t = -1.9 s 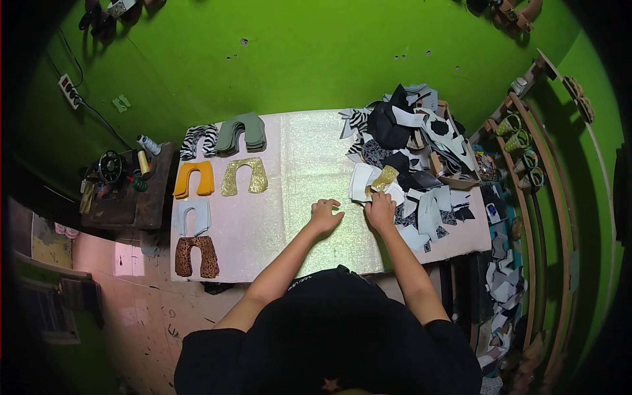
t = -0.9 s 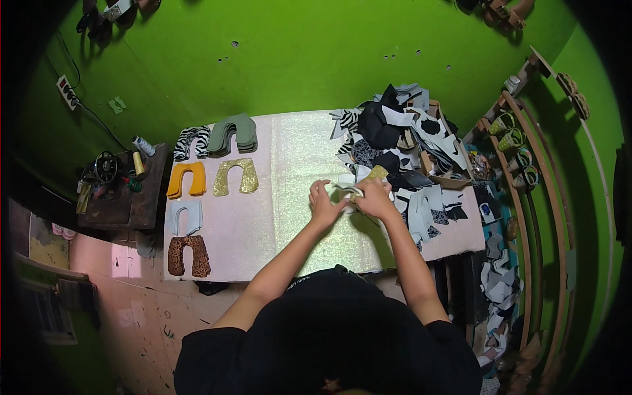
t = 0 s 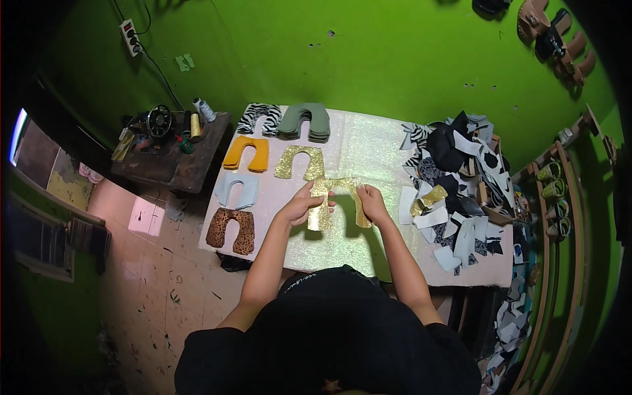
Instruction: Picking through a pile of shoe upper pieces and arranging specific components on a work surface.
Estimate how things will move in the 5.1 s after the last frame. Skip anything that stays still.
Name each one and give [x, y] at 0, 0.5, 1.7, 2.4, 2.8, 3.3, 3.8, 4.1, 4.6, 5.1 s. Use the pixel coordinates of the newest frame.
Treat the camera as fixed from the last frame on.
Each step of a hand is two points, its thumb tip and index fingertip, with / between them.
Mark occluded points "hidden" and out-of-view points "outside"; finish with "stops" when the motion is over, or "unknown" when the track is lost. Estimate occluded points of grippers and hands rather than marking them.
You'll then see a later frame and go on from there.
gold glitter U-shaped shoe upper: [341, 187] [312, 180] [304, 150] stops
gold glitter U-shaped shoe upper: [431, 197] [431, 197] [431, 197] [431, 197] [424, 201] [423, 200] [416, 191] [408, 197] [399, 206] [391, 199]
left hand: [323, 197]/[324, 180] [297, 193]/[299, 186] [319, 195]/[314, 179] [389, 234]/[394, 223] [399, 239]/[406, 231] [403, 231]/[404, 226] [408, 210]/[412, 205] [405, 207]/[410, 201] [391, 210]/[390, 206] [382, 200]/[382, 199]
right hand: [357, 187]/[353, 194] [326, 189]/[331, 183] [347, 190]/[356, 178] [412, 232]/[417, 224] [425, 216]/[426, 209] [427, 202]/[430, 198] [423, 186]/[426, 187] [407, 196]/[409, 193] [405, 212]/[404, 204] [400, 205]/[400, 206]

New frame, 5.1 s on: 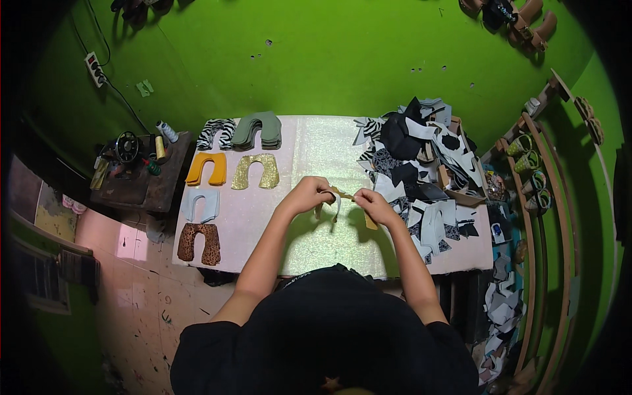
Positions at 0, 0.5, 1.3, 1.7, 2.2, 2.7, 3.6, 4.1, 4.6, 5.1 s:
gold glitter U-shaped shoe upper: [342, 196] [330, 205] [333, 213] [329, 215] [324, 206] [319, 206] [304, 209] [293, 204] [299, 213] [290, 209]
left hand: [330, 198]/[331, 196] [327, 208]/[332, 205] [329, 221]/[335, 217] [328, 216]/[325, 217] [319, 217]/[315, 213] [314, 223]/[310, 216] [305, 219]/[307, 215] [293, 190]/[307, 203] [301, 214]/[310, 221] [287, 216]/[297, 222]
right hand: [354, 201]/[355, 201] [342, 208]/[338, 193] [336, 205]/[333, 200] [330, 227]/[336, 208] [336, 207]/[340, 204] [329, 206]/[334, 205] [315, 209]/[321, 205] [294, 222]/[297, 219] [303, 209]/[308, 206] [297, 210]/[298, 210]

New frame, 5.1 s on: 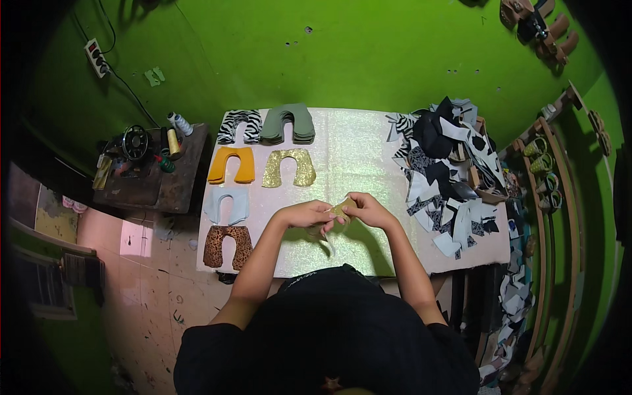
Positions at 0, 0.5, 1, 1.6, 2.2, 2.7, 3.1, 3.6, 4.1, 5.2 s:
gold glitter U-shaped shoe upper: [339, 210] [303, 183] [292, 158] [288, 157] stops
left hand: [335, 218]/[342, 223] [291, 196]/[306, 197] [278, 173]/[273, 171] [272, 170]/[267, 172] [272, 177]/[268, 179] [275, 176]/[267, 166] [281, 184]/[274, 168] [325, 209]/[321, 191] [391, 221]/[392, 205] unknown
right hand: [342, 210]/[341, 210] [322, 169]/[322, 170] [312, 153]/[314, 152] [308, 170]/[309, 164] [304, 176]/[308, 167] [298, 190]/[297, 174] [299, 190]/[299, 174] [368, 216]/[373, 202] [422, 222]/[427, 213] [458, 158]/[459, 150]

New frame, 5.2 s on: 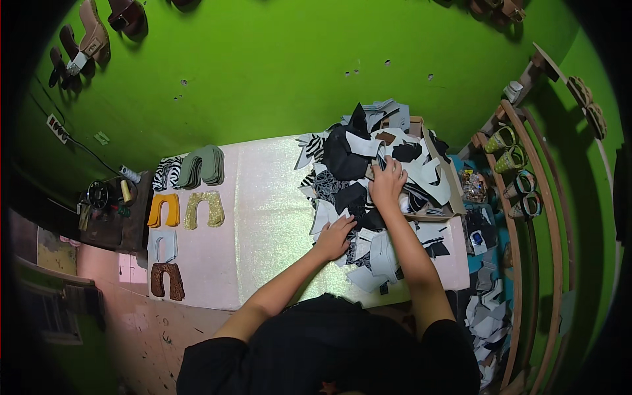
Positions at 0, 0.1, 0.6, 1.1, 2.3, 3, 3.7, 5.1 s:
bunch of black shoe upper pieces: [345, 154] [345, 154] [345, 154] [345, 154] [345, 154] [345, 154] [344, 147] [352, 106]
bunch of white and brown shoe upper pieces: [389, 139] [389, 139] [389, 139] [387, 142] [363, 176] [360, 223] [347, 227] [347, 227]
olive green shoe upper: hidden hidden [370, 179] [332, 201] stops
right hand: [378, 176]/[379, 165] [379, 170]/[379, 163] [370, 192]/[371, 190] [374, 166]/[385, 146] [374, 200]/[370, 184] [369, 224]/[372, 209] [357, 160]/[363, 139] [372, 108]/[376, 91]

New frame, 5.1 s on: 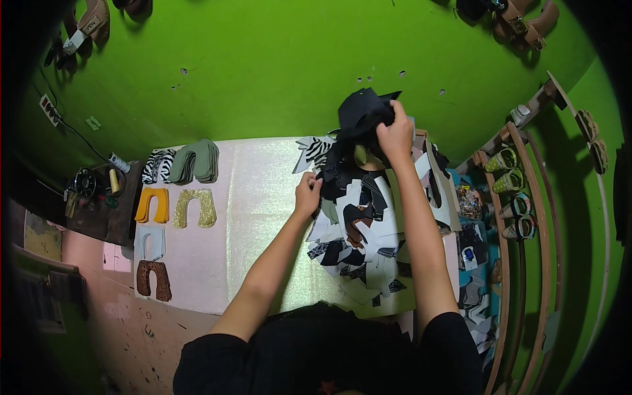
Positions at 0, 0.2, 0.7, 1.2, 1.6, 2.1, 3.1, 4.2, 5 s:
bunch of black shoe upper pieces: [365, 117] [333, 155] [323, 209] [327, 207] [325, 210] [317, 207] stops
black stitched leather shoe upper: hidden hidden [357, 134] [357, 134] [357, 134] [357, 134] [307, 94] [408, 269] [410, 271]
pale blue-grey shoe upper: [382, 124] [382, 124] [382, 124] [382, 124] [382, 124] [382, 124] [336, 162] [336, 189] [336, 189]
left hand: [321, 179]/[317, 178] [299, 182]/[294, 180] [322, 222]/[307, 202] [311, 216]/[303, 207] [323, 217]/[307, 195] [344, 169]/[337, 154] [295, 116]/[284, 107] [392, 229]/[395, 204] [398, 244]/[407, 218]
right hand: [383, 120]/[390, 103] [343, 143]/[351, 134] [336, 213]/[334, 202] [354, 191]/[348, 186] [361, 171]/[366, 157] [395, 134]/[418, 121] [344, 181]/[343, 165] [424, 267]/[431, 265] [412, 185]/[423, 175]

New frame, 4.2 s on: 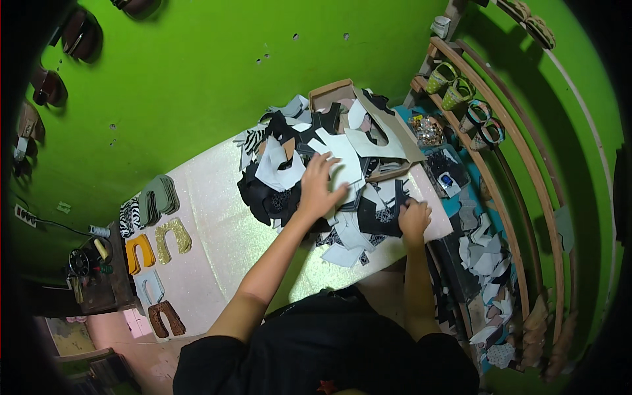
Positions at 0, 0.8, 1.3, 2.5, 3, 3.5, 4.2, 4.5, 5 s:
bunch of white shoe upper pieces: [357, 116] [359, 117] [350, 92] [331, 161] [340, 134] [343, 118] [323, 140] stops
left hand: [344, 184]/[337, 159] [361, 196]/[359, 168] [355, 195]/[356, 169] [326, 178]/[322, 172] [321, 135]/[320, 134] [320, 140]/[292, 120] [349, 155]/[332, 127] [358, 161]/[349, 138] [354, 159]/[342, 132]
right hand: [401, 210]/[409, 205] [361, 136]/[368, 122] [358, 112]/[359, 96] [347, 139]/[366, 126] [367, 117]/[364, 97] [361, 120]/[364, 88] [373, 118]/[370, 114] [367, 130]/[367, 122] [362, 126]/[361, 118]

